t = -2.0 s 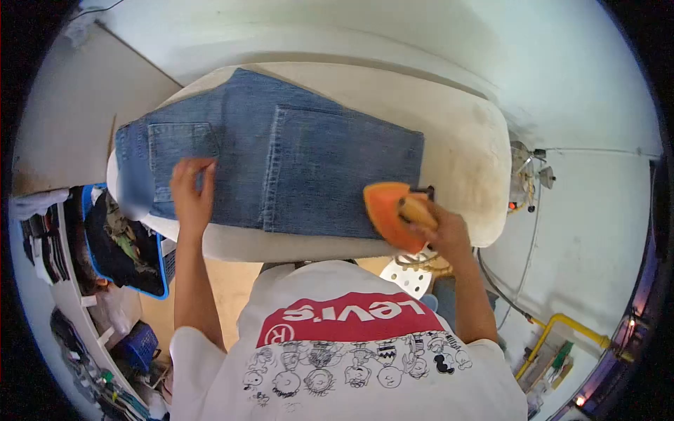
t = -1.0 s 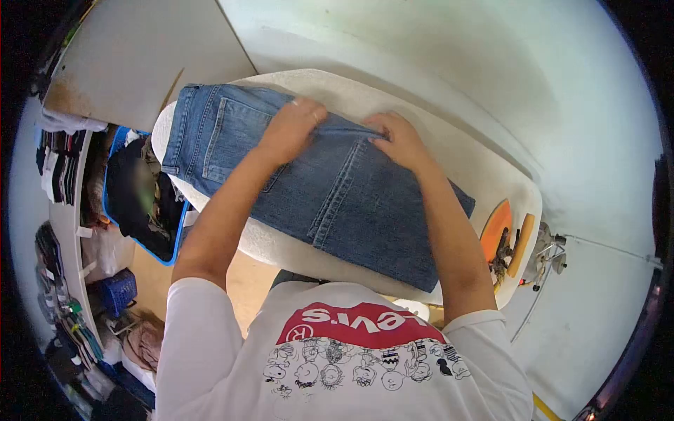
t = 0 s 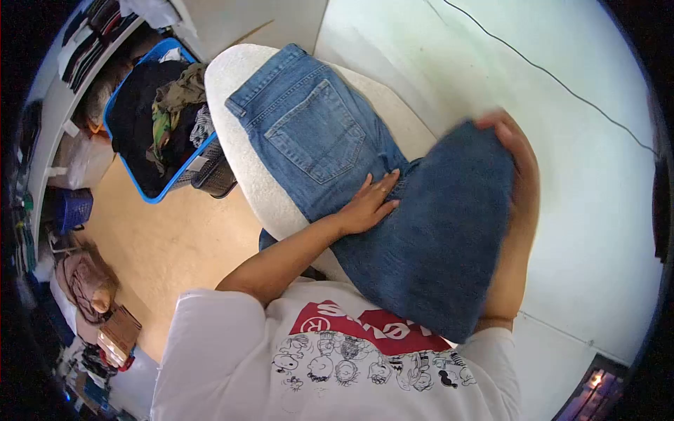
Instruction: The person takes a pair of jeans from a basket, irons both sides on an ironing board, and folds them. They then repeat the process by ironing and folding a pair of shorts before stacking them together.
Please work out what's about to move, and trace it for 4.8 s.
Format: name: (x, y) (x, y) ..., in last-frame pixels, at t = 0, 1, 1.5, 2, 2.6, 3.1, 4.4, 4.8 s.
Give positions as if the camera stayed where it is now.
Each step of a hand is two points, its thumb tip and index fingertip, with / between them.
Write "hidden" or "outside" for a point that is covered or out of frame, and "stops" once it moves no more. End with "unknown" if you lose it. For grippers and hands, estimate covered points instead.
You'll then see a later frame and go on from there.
blue denim jeans: (374, 195) (371, 186) (393, 195) (378, 190) (389, 189) (388, 196) (406, 212) (393, 213)
orange steam iron: (484, 288) (484, 288) (476, 288) (446, 208) (372, 256) (428, 304) (473, 218) (427, 181)
left hand: (397, 198)/(396, 174) (363, 283)/(362, 270) (390, 112)/(378, 101) (388, 106)/(373, 101) (388, 107)/(373, 102) (381, 118)/(363, 115) (341, 189)/(336, 180) (330, 176)/(323, 176)
right hand: (504, 124)/(480, 120) (458, 207)/(456, 213) (492, 286)/(486, 284) (452, 201)/(454, 203) (367, 278)/(377, 255) (433, 312)/(444, 299) (487, 206)/(480, 207) (439, 167)/(436, 177)

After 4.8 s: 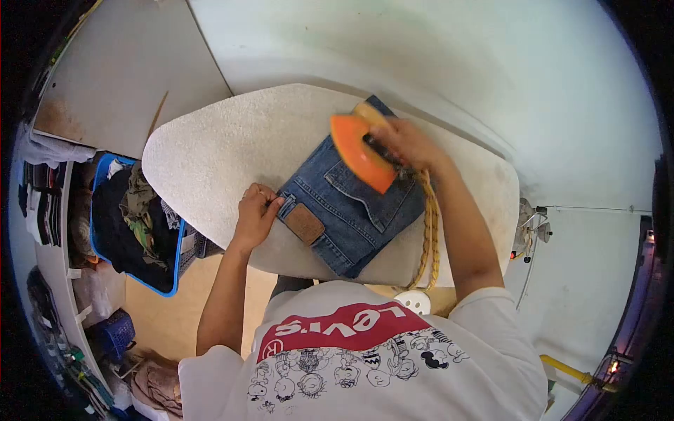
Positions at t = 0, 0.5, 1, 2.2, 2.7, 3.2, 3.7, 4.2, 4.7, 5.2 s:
blue denim jeans: (353, 198) (348, 195) (362, 190) (358, 252) (410, 283) (448, 288) (270, 152) (199, 152) (193, 150) (193, 150)
orange steam iron: (365, 151) (381, 183) (406, 203) (503, 239) (504, 251) stops
olive green shorts: (138, 197) (138, 197) (138, 197) (138, 197) (138, 197) (138, 197) (138, 197) (138, 197) (139, 189) (66, 256)
left hand: (280, 197)/(274, 200) (280, 200)/(273, 202) (273, 216)/(263, 208) (317, 226)/(274, 175) (441, 276)/(473, 218) (145, 381)/(144, 347) (211, 224)/(196, 218) (149, 203)/(140, 199) (125, 213)/(122, 209) (44, 211)/(44, 200)
right hand: (371, 128)/(380, 136) (390, 174)/(395, 162) (417, 192)/(419, 179) (515, 224)/(509, 225) (541, 262)/(602, 241) (534, 304)/(549, 265) (311, 34)/(307, 28) (233, 69)/(239, 67) (270, 65)/(276, 57) (45, 214)/(38, 189)

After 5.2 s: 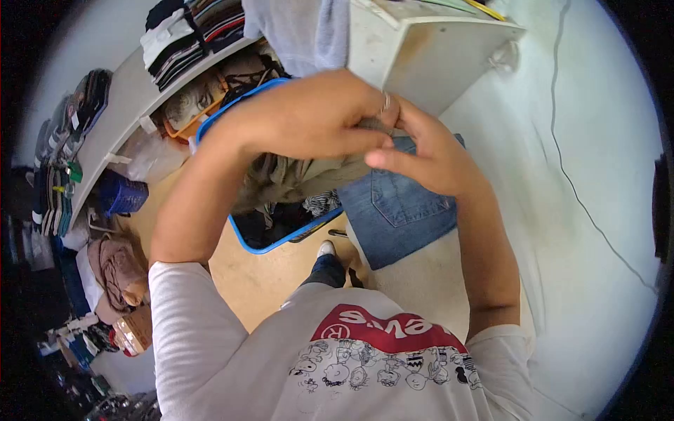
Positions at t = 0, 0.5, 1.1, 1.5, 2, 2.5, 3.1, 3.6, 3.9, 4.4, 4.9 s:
olive green shorts: (300, 177) (518, 272) (476, 299) (487, 301) (478, 337) (500, 332) (465, 301) (484, 326) (483, 301) (537, 362) (539, 365)
left hand: (376, 141)/(376, 128) (520, 184)/(519, 157) (441, 322)/(453, 312) (472, 330)/(475, 322) (503, 321)/(505, 320) (442, 296)/(454, 282) (480, 280)/(472, 282) (515, 307)/(507, 300) (538, 262)/(530, 261) (569, 337)/(566, 324) (569, 319)/(568, 302)
right hand: (375, 146)/(371, 102) (601, 276)/(600, 277) (444, 363)/(445, 355) (460, 333)/(458, 324) (478, 324)/(485, 310) (529, 361)/(534, 334) (501, 323)/(502, 313) (476, 307)/(479, 287) (528, 405)/(546, 390) (572, 377)/(569, 370) (570, 400)/(564, 400)

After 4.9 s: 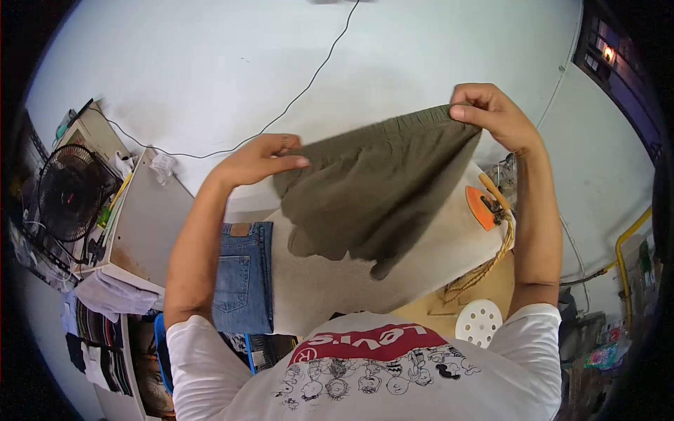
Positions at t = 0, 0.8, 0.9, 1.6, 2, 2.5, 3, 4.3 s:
orange steam iron: (485, 206) (485, 206) (485, 206) (485, 206) (485, 206) (482, 200) (435, 223) (311, 224)
olive green shorts: (374, 189) (404, 159) (414, 156) (388, 166) (382, 242) (386, 238) (372, 254) (358, 262)
left hand: (306, 157)/(288, 162) (314, 102)/(299, 102) (309, 97)/(296, 91) (342, 182)/(324, 169) (364, 303)/(352, 291) (347, 249)/(343, 248) (288, 244)/(283, 249) (290, 250)/(285, 255)
right hand: (447, 113)/(456, 123) (486, 117)/(496, 110) (495, 103)/(507, 99) (460, 185)/(447, 173) (454, 268)/(445, 264) (486, 185)/(491, 175) (440, 216)/(441, 205) (312, 218)/(315, 212)

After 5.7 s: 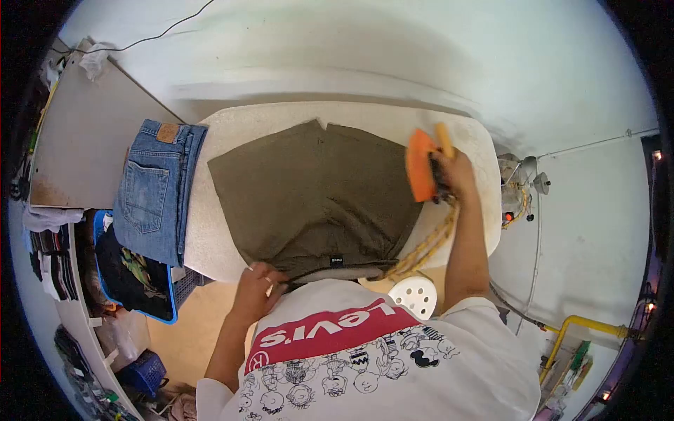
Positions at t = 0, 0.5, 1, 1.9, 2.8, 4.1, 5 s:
orange steam iron: (428, 164) (477, 190) stops
olive green shorts: (316, 200) (328, 202) (365, 196) (492, 226) (347, 224) (347, 204) (342, 208)
left hand: (281, 286)/(283, 276) (274, 273)/(293, 262) (239, 215)/(282, 207) unknown
right hand: (436, 151)/(440, 150) (385, 277)/(381, 261) (463, 219)/(448, 214) unknown

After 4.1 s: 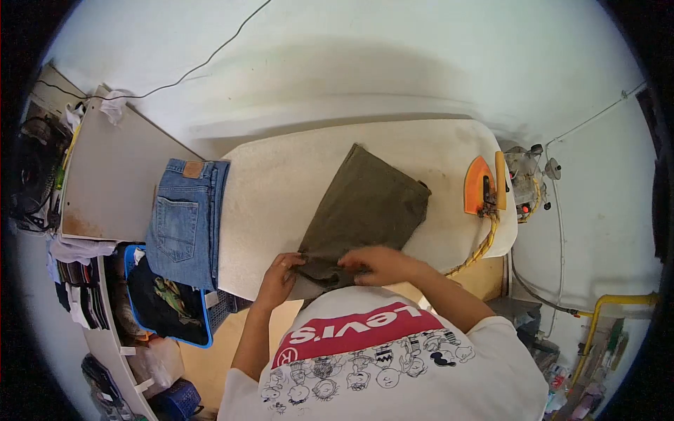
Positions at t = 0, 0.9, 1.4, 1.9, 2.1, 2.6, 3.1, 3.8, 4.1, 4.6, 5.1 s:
orange steam iron: (484, 185) (484, 185) (484, 185) (484, 185) (484, 185) (484, 185) (484, 185) (484, 185) (483, 185) (378, 220) (399, 162)
olive green shorts: (363, 216) (360, 221) (368, 120) (349, 192) (340, 127) (350, 210) (361, 202) (361, 202) (361, 202) (352, 195) (359, 206)
left hand: (293, 274)/(301, 260) (309, 267)/(298, 255) (195, 214)/(182, 208) (220, 205)/(219, 194) (222, 169)/(224, 150) (279, 264)/(283, 255) (287, 204)/(283, 186) (285, 200)/(280, 184) (338, 155)/(340, 150) (359, 136)/(356, 136) (359, 138)/(357, 137)
right hand: (360, 277)/(344, 262) (366, 150)/(361, 140) (567, 108)/(572, 99) (456, 157)/(449, 149) (461, 141)/(454, 132) (425, 246)/(416, 236) (304, 228)/(300, 191) (387, 186)/(399, 160) (496, 170)/(508, 162) (381, 217)/(391, 207) (402, 141)/(415, 146)

